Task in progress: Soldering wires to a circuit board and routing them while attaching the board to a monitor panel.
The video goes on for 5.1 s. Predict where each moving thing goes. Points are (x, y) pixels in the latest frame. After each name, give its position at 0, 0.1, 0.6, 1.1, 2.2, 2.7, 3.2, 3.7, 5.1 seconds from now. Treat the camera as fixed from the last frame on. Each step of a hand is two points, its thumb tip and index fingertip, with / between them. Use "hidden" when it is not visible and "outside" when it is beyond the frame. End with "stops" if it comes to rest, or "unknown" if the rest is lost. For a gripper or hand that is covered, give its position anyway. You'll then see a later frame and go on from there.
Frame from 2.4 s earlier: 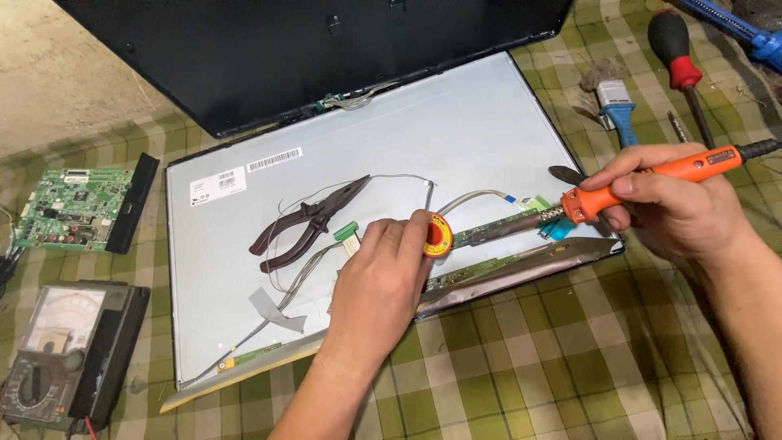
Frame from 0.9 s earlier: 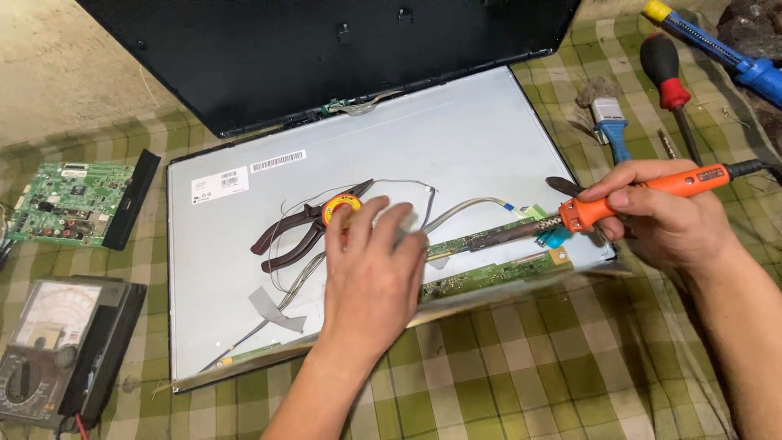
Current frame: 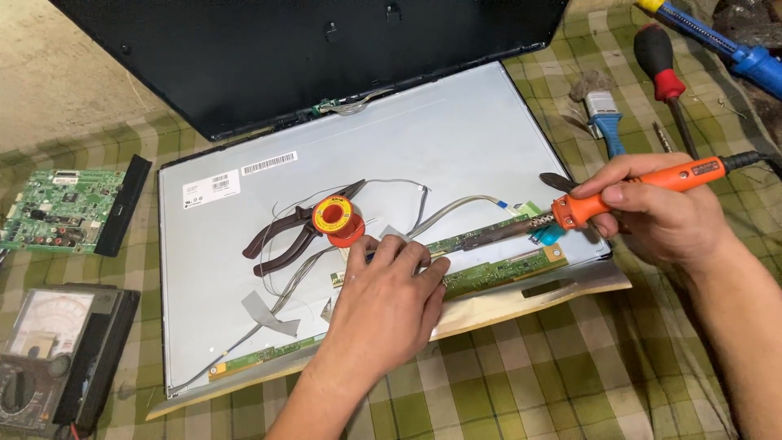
orange soldering iron: (601, 200) (604, 199) (601, 203) (606, 202) (602, 203) (601, 205) (613, 198) (662, 160) outside
right hand: (606, 197)/(581, 192) (611, 193)/(587, 188) (607, 196)/(582, 194) (607, 196)/(583, 192) (606, 197)/(582, 193) (602, 198)/(578, 195) (617, 190)/(590, 188) (668, 152)/(637, 147) (514, 208)/(502, 199)

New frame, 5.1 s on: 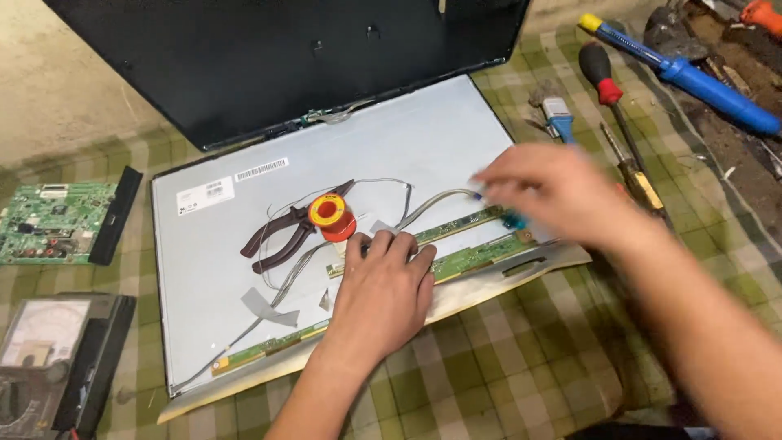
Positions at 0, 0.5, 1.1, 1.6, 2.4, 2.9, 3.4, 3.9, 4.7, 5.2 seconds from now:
long silver foil cover flap: (430, 304) (428, 298) (430, 292) (393, 292) stops
left hand: (427, 276)/(431, 255) (428, 276)/(429, 254) (428, 273)/(421, 254) (402, 253)/(394, 227) (391, 253)/(389, 234) (391, 259)/(389, 238) (389, 257)/(385, 247) (377, 257)/(380, 253) (371, 256)/(376, 250) (369, 248)/(373, 244)
right hand: (488, 192)/(477, 185) (474, 220)/(470, 207) (477, 219)/(481, 215) (482, 214)/(479, 208) (493, 221)/(486, 204) (504, 220)/(497, 205) (504, 219)/(498, 209) (499, 219)/(499, 218) (497, 222)/(496, 220) (494, 237)/(488, 220)

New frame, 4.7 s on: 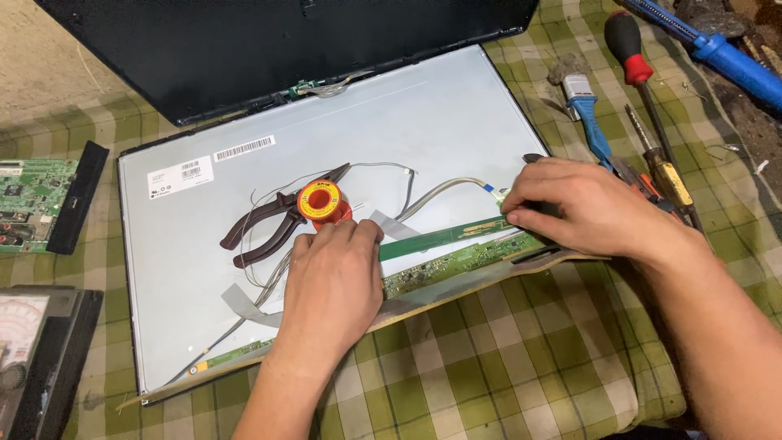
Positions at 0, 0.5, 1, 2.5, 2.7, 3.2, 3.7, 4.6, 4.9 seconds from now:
narrow green circuit board strip: (437, 238) (437, 238) (437, 240) (439, 223) (437, 226) (434, 224) (444, 228) (424, 241) (420, 242)
long silver foil cover flap: (391, 309) (391, 309) (391, 309) (391, 309) (391, 309) (391, 309) (439, 305) (444, 324) (392, 333)
left hand: (367, 254)/(372, 246) (365, 246)/(370, 240) (402, 262)/(372, 248) (392, 250)/(381, 243) (375, 248)/(377, 235) (373, 242)/(375, 237) (442, 283)/(425, 290) (442, 297)/(438, 270) (398, 263)/(397, 244)
right hand: (511, 218)/(509, 215) (507, 234)/(500, 215) (509, 231)/(501, 217) (502, 225)/(506, 214) (505, 209)/(502, 201) (502, 201)/(502, 197) (513, 201)/(509, 195) (453, 255)/(438, 238) (447, 249)/(453, 246)

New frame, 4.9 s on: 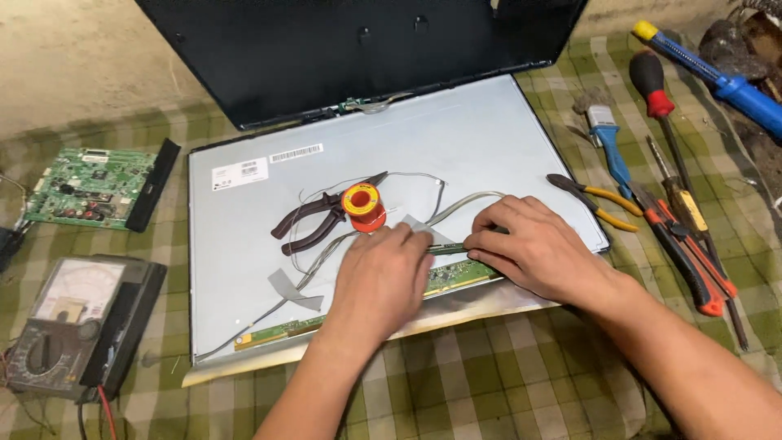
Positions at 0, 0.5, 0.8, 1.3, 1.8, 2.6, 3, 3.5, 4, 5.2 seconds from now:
red and yellow solder spool: (363, 207) (363, 207) (363, 207) (363, 207) (363, 207) (363, 207) (363, 207) (360, 207) (373, 204) (364, 223)
narrow green circuit board strip: (446, 248) (444, 249) (445, 251) (445, 257) (474, 249) (479, 251) (474, 262) (468, 256) stops
left hand: (429, 260)/(427, 244) (426, 263)/(416, 251) (416, 268)/(409, 257) (412, 271)/(409, 267) (429, 267)/(418, 256) (434, 282)/(425, 256) (431, 264)/(421, 241) (349, 200)/(342, 190) (374, 220)/(364, 193) (372, 243)/(353, 212)
right hand: (473, 251)/(478, 250) (471, 252)/(472, 249) (481, 246)/(481, 239) (485, 248)/(487, 245) (539, 192)/(536, 176) (536, 190)/(538, 170) (510, 166)/(509, 150) (532, 214)/(530, 200) (545, 188)/(548, 184) (599, 169)/(623, 160)

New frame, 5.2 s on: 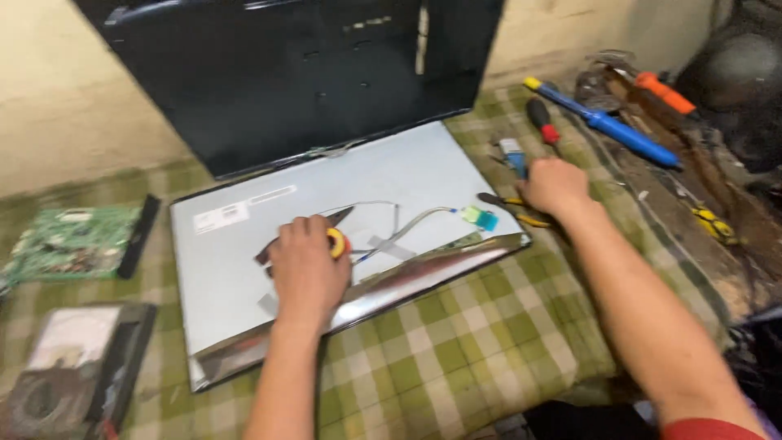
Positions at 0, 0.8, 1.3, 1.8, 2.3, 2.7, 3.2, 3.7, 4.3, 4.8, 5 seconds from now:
red and yellow solder spool: (336, 243) (321, 261) stops
long silver foil cover flap: (373, 293) (373, 293) (373, 293) (373, 293) (399, 310) (399, 316) (403, 316) (404, 308) (398, 303) (393, 292) (382, 325)
blue-handled paintbrush: (513, 156) (513, 156) (513, 156) (513, 156) (493, 131) (429, 220) (492, 211) (534, 162) (542, 185) stops
thin gray wire: (360, 203) (367, 121) hidden hidden hidden hidden hidden hidden hidden hidden hidden
gray ribbon cable with green connectors: (409, 225) (409, 225) (409, 225) (409, 225) (409, 225) (419, 202) (386, 200) (412, 224) stops
left hand: (345, 258)/(327, 235) (328, 279)/(305, 249) (335, 270)/(312, 252) (385, 252)/(358, 226) (403, 286)/(390, 259) (399, 290)/(387, 261) (401, 292)/(386, 261) (398, 284)/(390, 261) (389, 277)/(384, 272) (381, 293)/(372, 284) (411, 351)/(393, 332)
right hand: (516, 185)/(533, 177) (461, 138)/(467, 136) (531, 134)/(527, 132) (621, 185)/(630, 164) (507, 148)/(513, 133) (448, 217)/(444, 209) (511, 216)/(516, 209) (552, 172)/(563, 163) (462, 246)/(456, 233) (456, 249)/(448, 244) (464, 238)/(458, 232)

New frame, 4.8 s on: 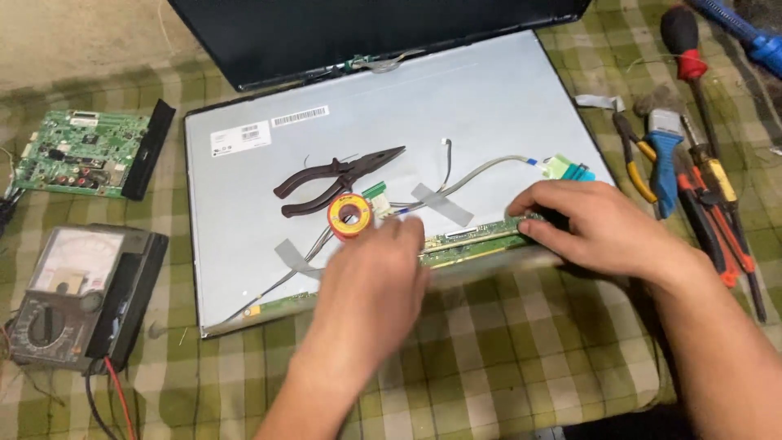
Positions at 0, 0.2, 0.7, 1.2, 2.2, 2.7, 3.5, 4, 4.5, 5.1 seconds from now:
narrow green circuit board strip: (467, 233) (479, 219) (427, 267) (436, 266) (450, 266) (461, 265) (421, 271) (416, 273) (429, 271) hidden
long silver foil cover flap: (434, 274) (413, 303) (409, 305) (411, 307) (418, 309) (418, 309) (421, 284) (427, 281) (442, 287) (426, 264)
left hand: (418, 269)/(408, 257) (445, 338)/(425, 312) (396, 286)/(368, 285) (399, 288)/(384, 284) (407, 284)/(418, 266) (394, 292)/(419, 265) (404, 296)/(398, 282) (407, 292)/(404, 267) (405, 326)/(411, 281) (366, 297)/(390, 270)
right hand: (525, 224)/(514, 215) (539, 211)/(531, 201) (498, 261)/(483, 238) (502, 262)/(489, 235) (508, 253)/(502, 243) (508, 250)/(505, 238) (501, 258)/(493, 238) (493, 266)/(480, 254) (495, 291)/(481, 261) (500, 243)/(488, 229)

